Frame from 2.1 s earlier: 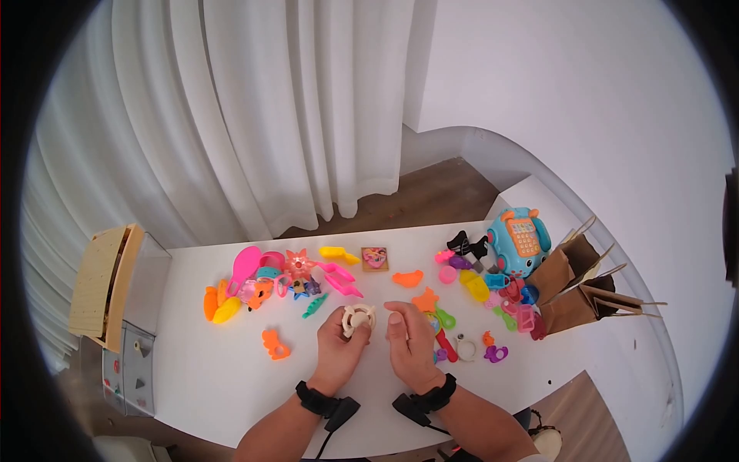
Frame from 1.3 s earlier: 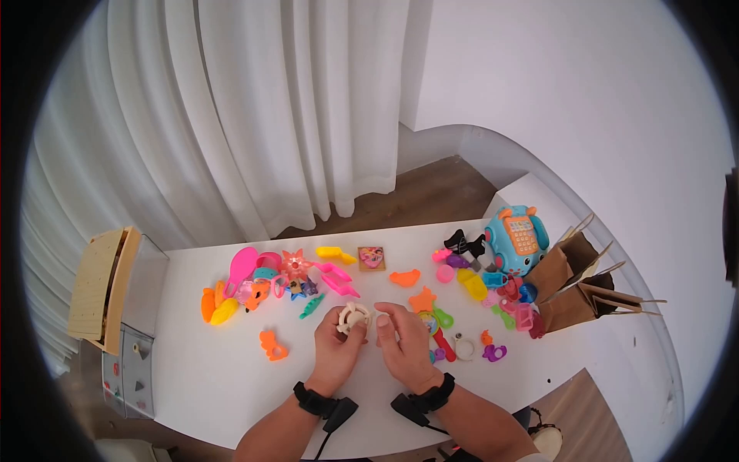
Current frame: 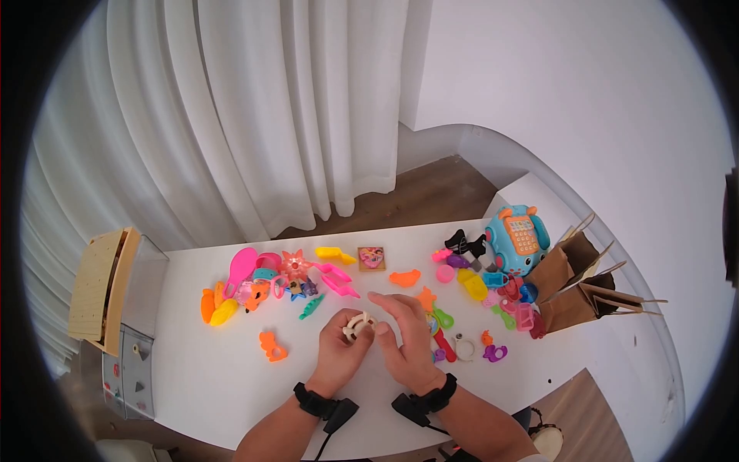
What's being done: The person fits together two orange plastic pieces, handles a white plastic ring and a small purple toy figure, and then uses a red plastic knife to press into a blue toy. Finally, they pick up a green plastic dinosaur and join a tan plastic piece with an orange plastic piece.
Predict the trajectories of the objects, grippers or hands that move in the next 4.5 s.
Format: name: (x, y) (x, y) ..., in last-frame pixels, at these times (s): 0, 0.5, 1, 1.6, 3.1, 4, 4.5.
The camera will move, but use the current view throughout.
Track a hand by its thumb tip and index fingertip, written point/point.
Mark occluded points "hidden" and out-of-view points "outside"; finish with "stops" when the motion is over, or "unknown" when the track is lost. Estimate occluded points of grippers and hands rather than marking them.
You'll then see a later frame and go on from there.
right hand: (381, 321)/(380, 299) (381, 321)/(381, 307) (385, 317)/(385, 304) (384, 317)/(386, 301) (372, 327)/(378, 328) (375, 327)/(376, 323) (379, 318)/(382, 322)

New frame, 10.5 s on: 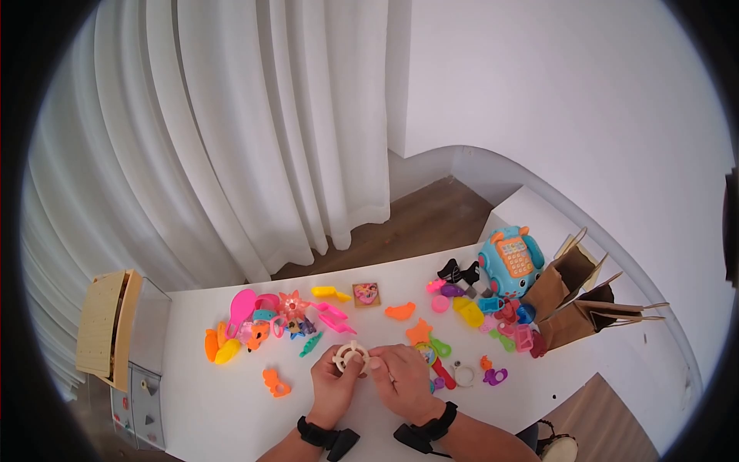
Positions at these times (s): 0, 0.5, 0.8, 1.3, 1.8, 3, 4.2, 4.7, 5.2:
right hand: (370, 364)/(373, 362) (373, 358)/(377, 360) (371, 362)/(375, 364) (368, 361)/(375, 361) (367, 366)/(372, 364) (367, 362)/(368, 346) (367, 363)/(373, 361) (369, 360)/(372, 354) (366, 363)/(371, 361)

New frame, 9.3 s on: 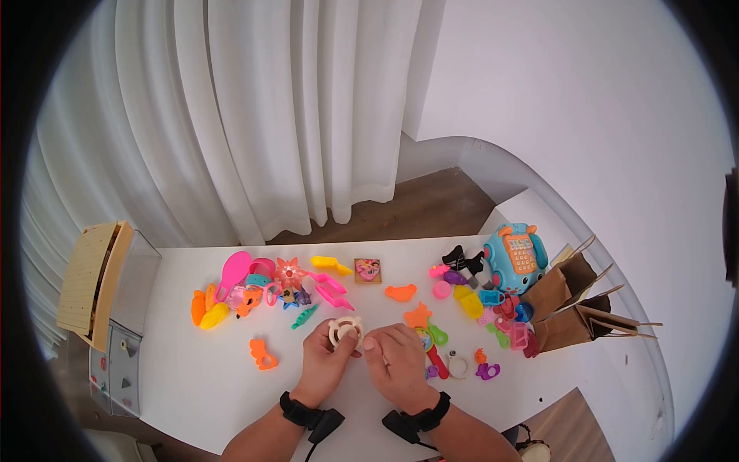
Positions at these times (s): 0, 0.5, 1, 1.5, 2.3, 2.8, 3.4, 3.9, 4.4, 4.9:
cream plastic ring toy: (345, 331) (344, 333) (354, 338) (348, 341) (329, 339) stops
round green picture toy: (424, 338) (424, 338) (424, 338) (424, 338) (422, 341) (376, 346) (329, 337) (374, 372) (415, 373) (415, 373)
left hand: (355, 332)/(355, 325) (356, 333)/(355, 327) (356, 341)/(355, 337) (369, 393)/(360, 352) (429, 361)/(416, 331) (385, 367)/(372, 345) (331, 355)/(322, 328) (372, 388)/(372, 359) (374, 370)/(366, 348) (330, 372)/(324, 353)
right hand: (365, 343)/(370, 348) (365, 340)/(368, 341) (370, 337)/(377, 346) (379, 336)/(382, 347) (487, 321)/(481, 334) (412, 322)/(408, 329) (364, 339)/(368, 344) (453, 346)/(459, 337) (449, 352)/(453, 340) (402, 309)/(403, 299)

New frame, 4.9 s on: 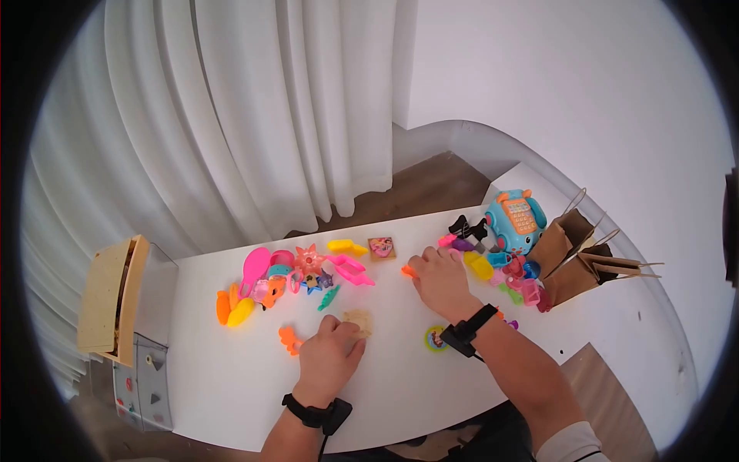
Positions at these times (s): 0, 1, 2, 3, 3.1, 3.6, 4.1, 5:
curved orange plastic piece: (410, 271) (357, 333) (362, 332) (364, 333) (364, 333) (373, 326) (371, 328) (368, 324)
right hand: (418, 279)/(418, 269) (367, 332)/(364, 321) (378, 339)/(375, 323) (379, 336)/(378, 323) (379, 335)/(379, 322) (390, 329)/(390, 317) (386, 332)/(384, 318) (383, 328)/(393, 322)

